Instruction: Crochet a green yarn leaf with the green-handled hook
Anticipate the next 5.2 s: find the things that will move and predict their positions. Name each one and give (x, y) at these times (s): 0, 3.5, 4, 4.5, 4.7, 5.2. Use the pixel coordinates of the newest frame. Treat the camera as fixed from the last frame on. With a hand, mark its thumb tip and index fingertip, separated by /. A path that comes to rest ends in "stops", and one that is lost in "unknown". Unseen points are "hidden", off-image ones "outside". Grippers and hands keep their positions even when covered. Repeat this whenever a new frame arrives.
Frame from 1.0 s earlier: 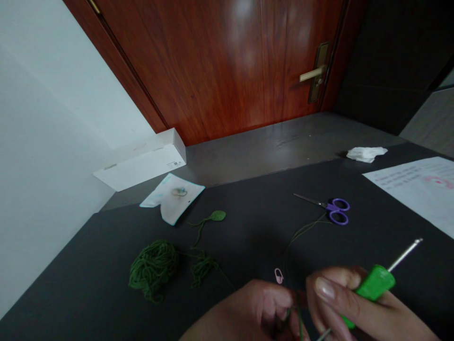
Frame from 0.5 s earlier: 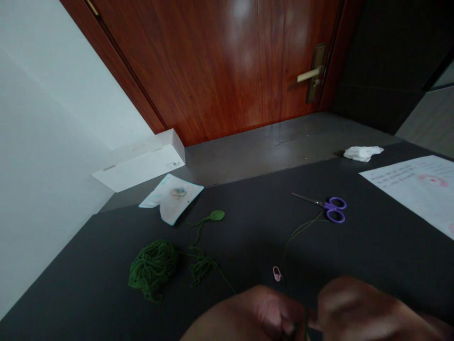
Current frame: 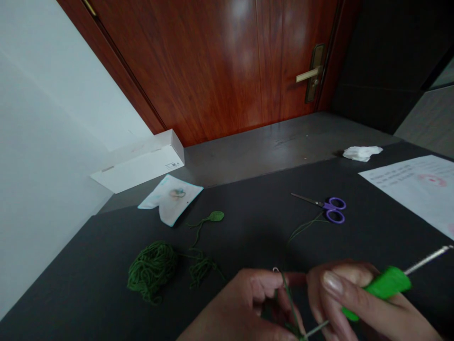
green-handled crochet hook: (376, 289) hidden hidden (406, 324) (389, 310) (381, 296)
green crochet leaf in progress: (294, 332) hidden hidden hidden (286, 330) (283, 326)

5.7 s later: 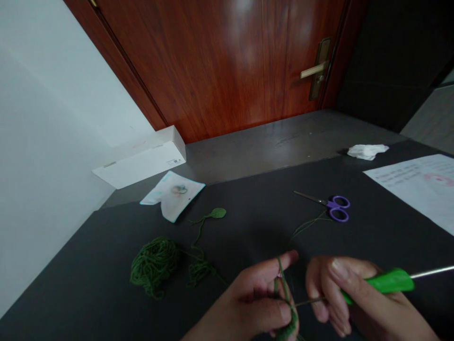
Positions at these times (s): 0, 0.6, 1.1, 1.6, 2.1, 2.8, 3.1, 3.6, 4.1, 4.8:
green-handled crochet hook: (379, 285) (346, 265) (345, 265) (349, 266) (349, 265) (369, 276) (379, 286) (390, 299) (358, 259) (360, 262)
green crochet leaf in progress: (288, 324) (289, 324) (289, 319) (288, 319) (290, 318) (293, 301) (293, 299) (292, 297) (299, 307) (302, 311)
left hand: (296, 316)/(302, 256) (295, 318)/(300, 250) (298, 305)/(295, 243) (294, 302)/(292, 243) (296, 302)/(290, 242) (294, 292)/(282, 237) (293, 287)/(283, 236) (290, 285)/(282, 235) (298, 297)/(287, 240) (300, 301)/(288, 241)
right hand: (328, 265)/outside (308, 248)/(329, 304) (309, 245)/(330, 300) (308, 243)/(329, 299) (310, 244)/(329, 300) (319, 251)/(331, 315) (327, 256)/(338, 324) (331, 267)/(336, 328) (310, 245)/(329, 305) (313, 245)/(332, 307)

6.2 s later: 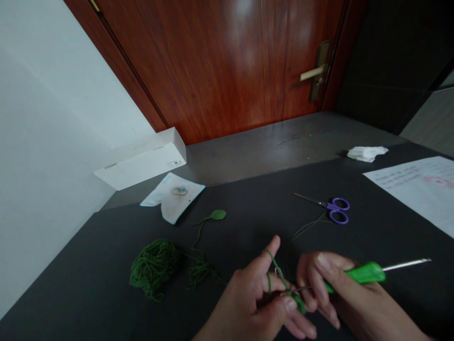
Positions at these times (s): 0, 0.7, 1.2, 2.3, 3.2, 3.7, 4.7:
green-handled crochet hook: (357, 276) (335, 262) (334, 259) (335, 261) (373, 299) (333, 260) (341, 258)
green crochet leaf in progress: (298, 302) (291, 287) (288, 283) (278, 287) (279, 294) (286, 296) (284, 289)
left hand: (295, 299)/(276, 239) (286, 284)/(264, 231) (286, 280)/(260, 226) (274, 273)/(245, 223) (280, 276)/(254, 225) (289, 285)/(259, 226) (283, 274)/(246, 224)
right hand: (310, 255)/(320, 310) (307, 239)/(316, 282) (310, 237)/(316, 273) (311, 237)/(317, 278) (314, 274)/(322, 319) (304, 241)/(317, 276) (313, 236)/(319, 275)

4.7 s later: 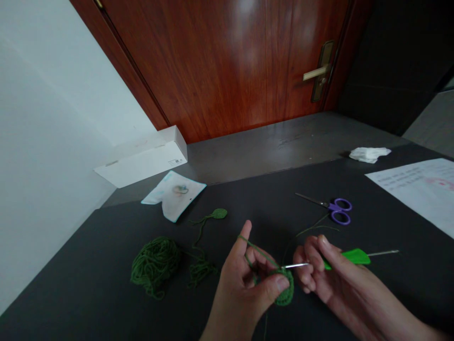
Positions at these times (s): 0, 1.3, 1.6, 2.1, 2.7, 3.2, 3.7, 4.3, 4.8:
green-handled crochet hook: (344, 259) (339, 263) (345, 280) (348, 266) (355, 264) (348, 265) (358, 279) (381, 298) hidden
green crochet leaf in progress: (285, 288) (286, 289) (289, 288) (302, 291) (308, 295) (312, 305) (303, 298) (293, 300) (291, 308)
left hand: (284, 273)/(247, 223) (288, 279)/(253, 226) (291, 281)/(251, 224) (255, 241)/(262, 232) (228, 231)/(227, 212) (200, 234)/(222, 215) (296, 297)/(287, 243) (292, 288)/(269, 231) (293, 287)/(258, 230)
right hand: (315, 236)/(321, 275) (312, 242)/(314, 278) (299, 297)/(316, 289) (311, 289)/(329, 285) (318, 298)/(335, 285) (325, 313)/(337, 290) (308, 306)/(329, 298) (336, 272)/(324, 306) (303, 330)/(307, 335)

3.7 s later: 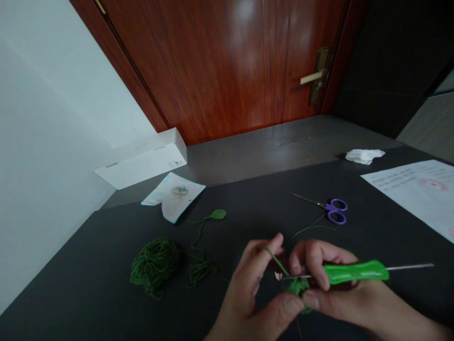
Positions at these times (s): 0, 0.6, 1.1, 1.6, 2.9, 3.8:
green-handled crochet hook: (351, 273) (372, 290) hidden hidden (335, 263) (342, 256)
green crochet leaf in progress: (300, 293) (291, 296) (289, 304) (292, 323) (291, 304) (294, 299)
left hand: (293, 291)/(284, 241) (290, 284)/(268, 230) (291, 283)/(256, 230) (301, 325)/(286, 253) (292, 289)/(263, 233) (292, 298)/(262, 232)
right hand: (304, 299)/(325, 292) (331, 267)/(319, 300) (299, 323)/(304, 329) unknown

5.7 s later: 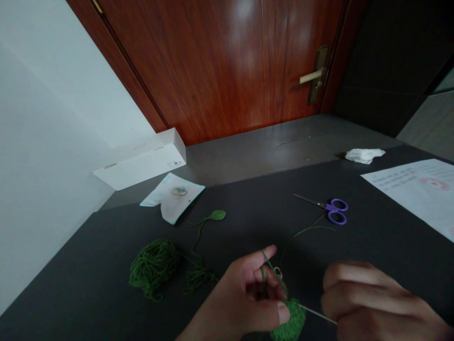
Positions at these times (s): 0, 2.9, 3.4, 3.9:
green-handled crochet hook: (326, 318) (413, 324) (393, 310) (376, 298)
green crochet leaf in progress: (289, 320) (291, 328) (302, 331) (290, 328)
left hand: (300, 327)/(278, 250) outside/(337, 318) outside/(335, 335) outside/(325, 323)
right hand: outside (352, 312)/outside unknown

